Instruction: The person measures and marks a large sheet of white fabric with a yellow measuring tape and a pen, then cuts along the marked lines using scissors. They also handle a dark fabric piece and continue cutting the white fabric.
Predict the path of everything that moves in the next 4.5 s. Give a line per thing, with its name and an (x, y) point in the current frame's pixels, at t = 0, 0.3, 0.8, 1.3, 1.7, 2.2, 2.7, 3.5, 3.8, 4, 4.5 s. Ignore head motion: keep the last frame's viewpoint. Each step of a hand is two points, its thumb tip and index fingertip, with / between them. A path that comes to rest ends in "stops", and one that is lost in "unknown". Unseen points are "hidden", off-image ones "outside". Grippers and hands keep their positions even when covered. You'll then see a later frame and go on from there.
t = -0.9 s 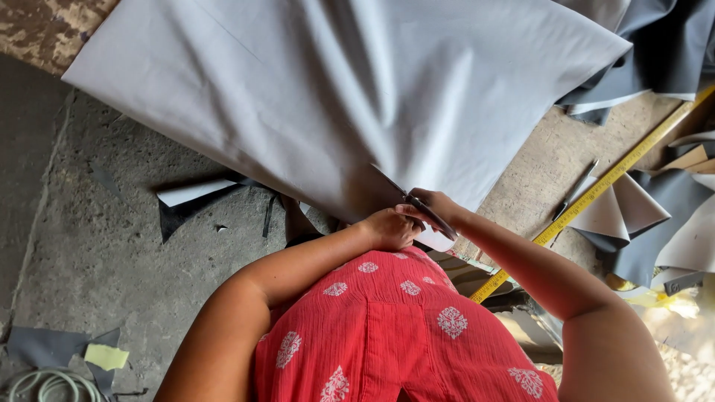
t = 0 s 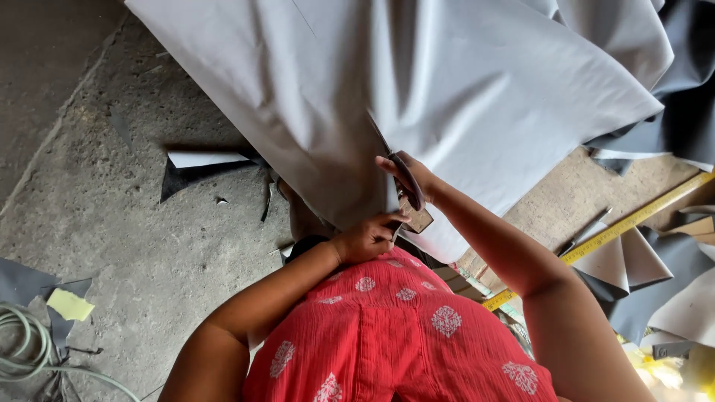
large dark-handled scissors: (395, 163) (385, 151) (365, 135) (366, 133) (357, 122) (338, 99) (321, 79) (285, 25) (271, 6) outside outside
large white fabric sheet: (402, 78) (402, 80) (409, 56) (412, 44) (420, 39) (419, 41) (413, 24) (407, 2) outside (416, 3) outside
left hand: (394, 245)/(390, 248) (379, 238)/(370, 247) (341, 217)/(333, 228) (361, 139)/(337, 126) (346, 130)/(336, 132) (338, 124)/(326, 136) (325, 124)/(313, 131) (305, 129)/(296, 135) (300, 133)/(291, 137) (298, 141)/(289, 143) (298, 149)/(288, 149)
right hand: (377, 161)/(389, 170) (364, 147)/(377, 159) (347, 124)/(357, 141) (346, 120)/(358, 142) (337, 115)/(351, 136) (318, 97)/(332, 111) (297, 70)/(315, 88) (256, 11)/(279, 41) outside/(267, 22) outside/(259, 4) outside

